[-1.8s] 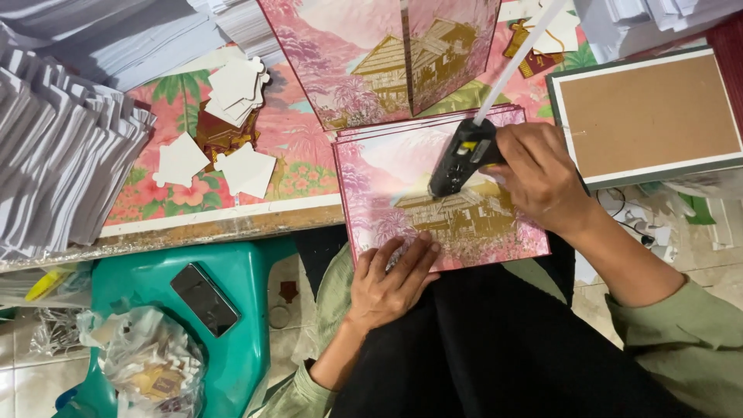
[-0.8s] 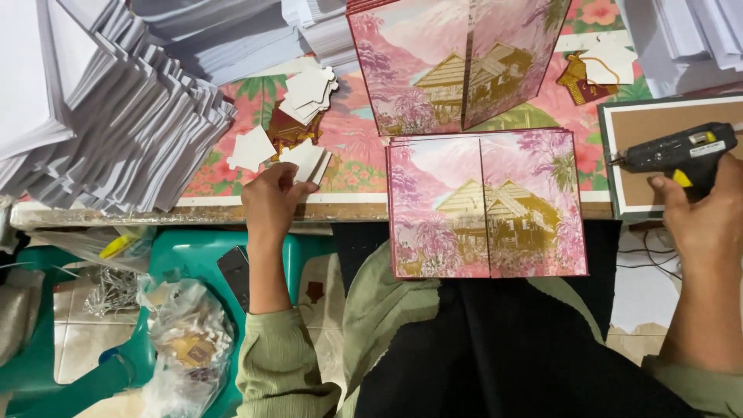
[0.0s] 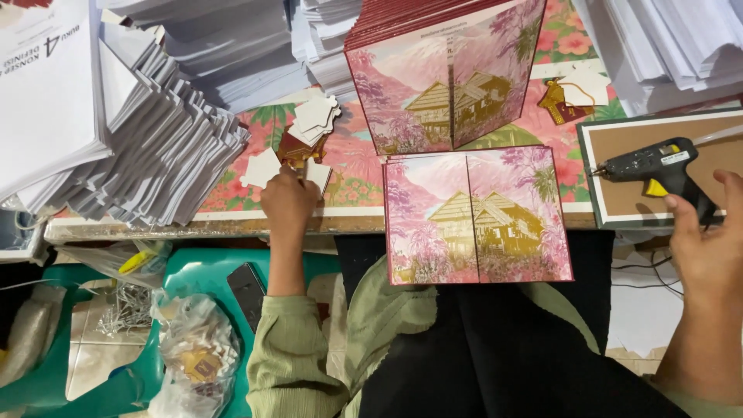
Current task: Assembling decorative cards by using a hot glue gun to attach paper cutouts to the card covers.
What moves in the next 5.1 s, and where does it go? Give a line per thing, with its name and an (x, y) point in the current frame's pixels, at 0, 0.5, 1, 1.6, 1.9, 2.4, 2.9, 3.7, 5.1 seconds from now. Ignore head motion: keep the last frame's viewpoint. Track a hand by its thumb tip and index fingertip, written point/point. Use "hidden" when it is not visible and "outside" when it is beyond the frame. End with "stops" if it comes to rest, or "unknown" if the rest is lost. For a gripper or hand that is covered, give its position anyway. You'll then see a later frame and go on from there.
black hot glue gun: (655, 166) (655, 166) (655, 166) (655, 166) (655, 166) (655, 166) (655, 166) (664, 169) (503, 164)
pink gatefold card: (447, 79) (447, 79) (447, 79) (447, 79) (447, 79) (447, 79) (482, 75) (481, 198) (482, 192)
gold house-shaped cutout: (304, 174) (418, 191) (503, 202) (473, 211) (476, 212) (476, 215) (485, 211) hidden hidden
left hand: (296, 187)/(290, 182) (397, 223)/(384, 197) (465, 271)/(435, 202) (465, 270)/(470, 224) (466, 270)/(470, 225) (467, 266)/(473, 227) (481, 295)/(473, 225) (475, 277)/(479, 256) (417, 243)/(409, 232)
right hand: (674, 195)/(712, 173) (521, 227)/(527, 185) (516, 199)/(519, 182) (494, 211)/(491, 203) (493, 214)/(490, 209) (493, 209)/(489, 209) (532, 65)/(564, 57) (654, 195)/(703, 186) (524, 169)/(531, 150)

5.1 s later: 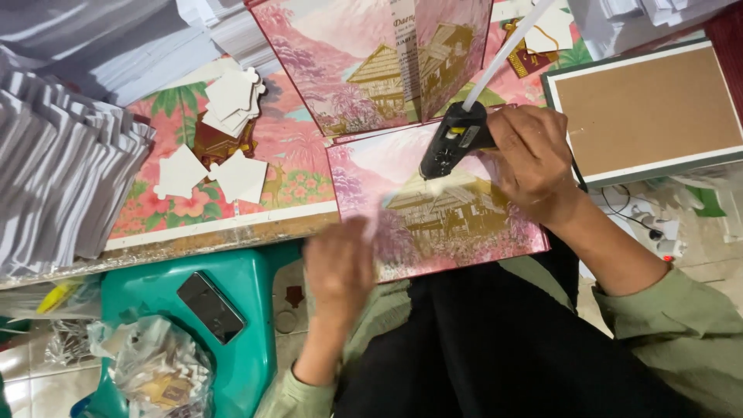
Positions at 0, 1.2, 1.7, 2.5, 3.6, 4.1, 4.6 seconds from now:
black hot glue gun: (457, 137) (633, 115) (633, 115) (633, 115) (627, 115) (477, 172) (452, 154)
pink gatefold card: (381, 60) (381, 60) (381, 60) (387, 51) (435, 196) stops
gold house-shaped cutout: (239, 178) (432, 215) (439, 203) (438, 205) hidden hidden hidden
left hand: (373, 237)/(362, 225) (436, 232)/(420, 220) (423, 249)/(405, 199) (450, 285)/(430, 211) (438, 279)/(439, 251) stops
right hand: (482, 141)/(488, 117) (458, 202)/(450, 198) (456, 195)/(455, 182) (462, 71)/(495, 45) (610, 144)/(669, 116) (490, 188)/(507, 149) (473, 168)/(479, 132)

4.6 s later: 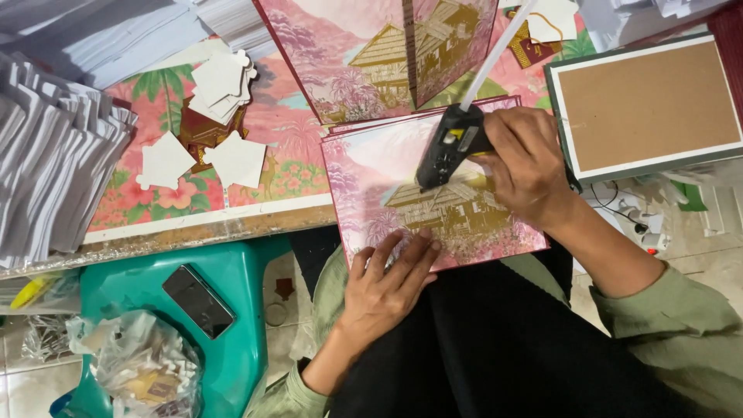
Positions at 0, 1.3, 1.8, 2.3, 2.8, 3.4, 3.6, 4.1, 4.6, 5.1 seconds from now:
black hot glue gun: (454, 144) (646, 107) (651, 106) (651, 106) (651, 106) (651, 106) (651, 106) (651, 106) (629, 111) (470, 174)
pink gatefold card: (385, 53) (385, 53) (385, 53) (385, 53) (385, 53) (413, 14) (447, 8) (452, 198) (442, 197) (442, 197)
gold house-shaped cutout: (237, 160) (227, 157) (474, 163) (440, 201) (435, 198) (435, 199) (435, 199) hidden hidden hidden
left hand: (438, 272)/(436, 245) (225, 172)/(223, 166) (429, 232)/(396, 183) (414, 241)/(428, 200) (414, 237)/(424, 202) (251, 126)/(209, 102) (255, 137)/(209, 116) (439, 310)/(410, 239) (440, 272)/(450, 246) (439, 270)/(447, 249)
right hand: (475, 159)/(481, 121) (617, 136)/(658, 112) (500, 169)/(491, 152) (457, 207)/(455, 182) (461, 186)/(452, 168) outside outside (546, 186)/(549, 162) (616, 143)/(665, 113) (488, 177)/(504, 151)

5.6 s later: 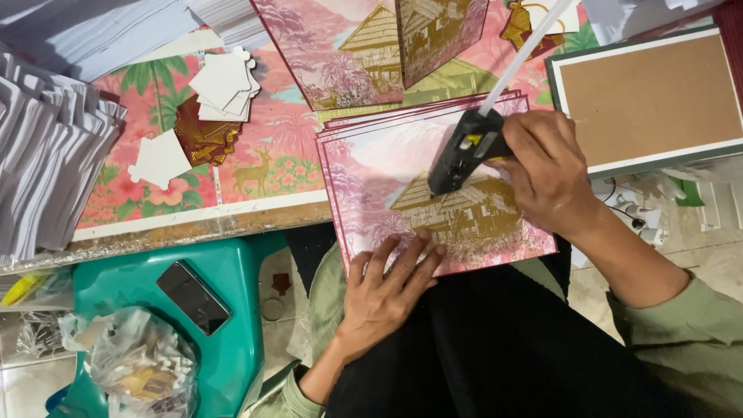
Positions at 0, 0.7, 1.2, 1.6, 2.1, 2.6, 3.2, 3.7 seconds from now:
black hot glue gun: (469, 149) (609, 87) (637, 101) (652, 109) stops
gold house-shaped cutout: hidden hidden hidden hidden (246, 120) (247, 118) (241, 118) (419, 194)
stack of white-backed house cutouts: (225, 84) (225, 73) (247, 123) (246, 130) (247, 131) (249, 139) stops
left hand: (437, 269)/(439, 247) (251, 88)/(218, 73) (277, 148)/(240, 156) (269, 143)/(239, 143) (261, 132)/(236, 148) (268, 135)/(239, 151) (252, 114)/(228, 130) (409, 201)/(415, 189)
right hand: (511, 142)/(506, 125) (588, 109)/(639, 82) (612, 129)/(658, 94) (625, 140)/(670, 107) (637, 145)/(679, 115) (643, 146)/(684, 119) (652, 149)/(692, 121) (527, 196)/(540, 161)

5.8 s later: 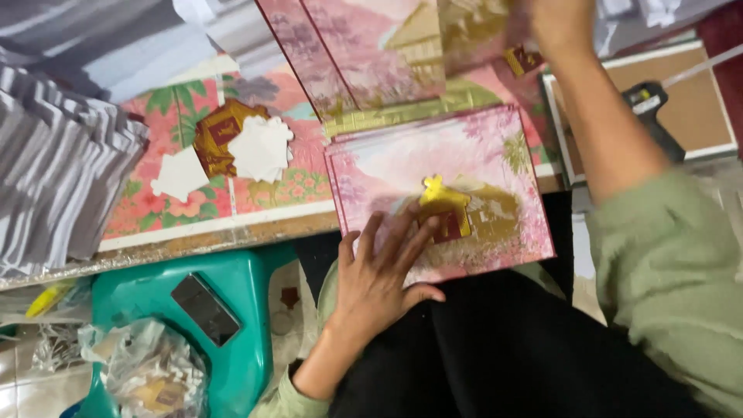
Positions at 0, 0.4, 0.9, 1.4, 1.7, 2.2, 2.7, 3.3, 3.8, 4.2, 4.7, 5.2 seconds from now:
black hot glue gun: (648, 109) (648, 109) (623, 109) (521, 174) (465, 188) (454, 166) (472, 161) (628, 105) stops
gold house-shaped cutout: (260, 147) (260, 147) (260, 147) (260, 147) (260, 147) (260, 147) (260, 147) (259, 132) (270, 146) (477, 169) (443, 210) (439, 206)
left hand: (443, 300)/(430, 221) (442, 307)/(420, 263) (441, 280)/(429, 256) (438, 278)/(427, 256) (431, 277)/(426, 257) (432, 278)/(427, 256) (441, 283)/(427, 258) (289, 153)/(249, 163) (231, 157)/(231, 146) (424, 219)/(393, 171) (443, 279)/(428, 216) (455, 296)/(440, 220)

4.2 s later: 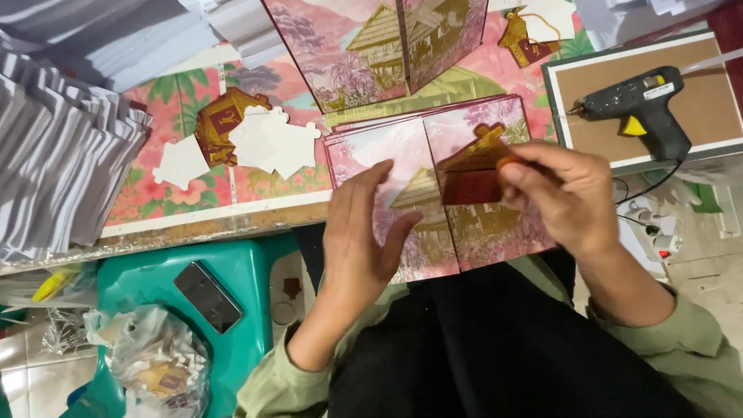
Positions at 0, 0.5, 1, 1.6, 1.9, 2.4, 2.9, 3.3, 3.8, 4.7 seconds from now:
black hot glue gun: (639, 101) (639, 101) (639, 101) (639, 101) (639, 101) (640, 104) (640, 106) (569, 121) (458, 160) (502, 123)
pink gatefold card: (383, 49) (383, 49) (383, 49) (407, 35) (459, 52) (570, 89) (430, 199) stops
gold house-shaped cutout: (478, 167) (443, 208) (440, 204) (444, 209) (443, 206) (447, 217) hidden hidden hidden hidden
left hand: (424, 217)/(393, 168) (443, 277)/(429, 213) (454, 294)/(441, 218) (462, 294)/(435, 224) (459, 291)/(437, 225) (451, 299)/(394, 228) (446, 289)/(426, 248) (448, 278)/(427, 246) (437, 274)/(423, 244) (363, 240)/(371, 220)
right hand: (504, 177)/(500, 164) (460, 207)/(459, 188) (459, 202)/(452, 188) (458, 6)/outside unknown

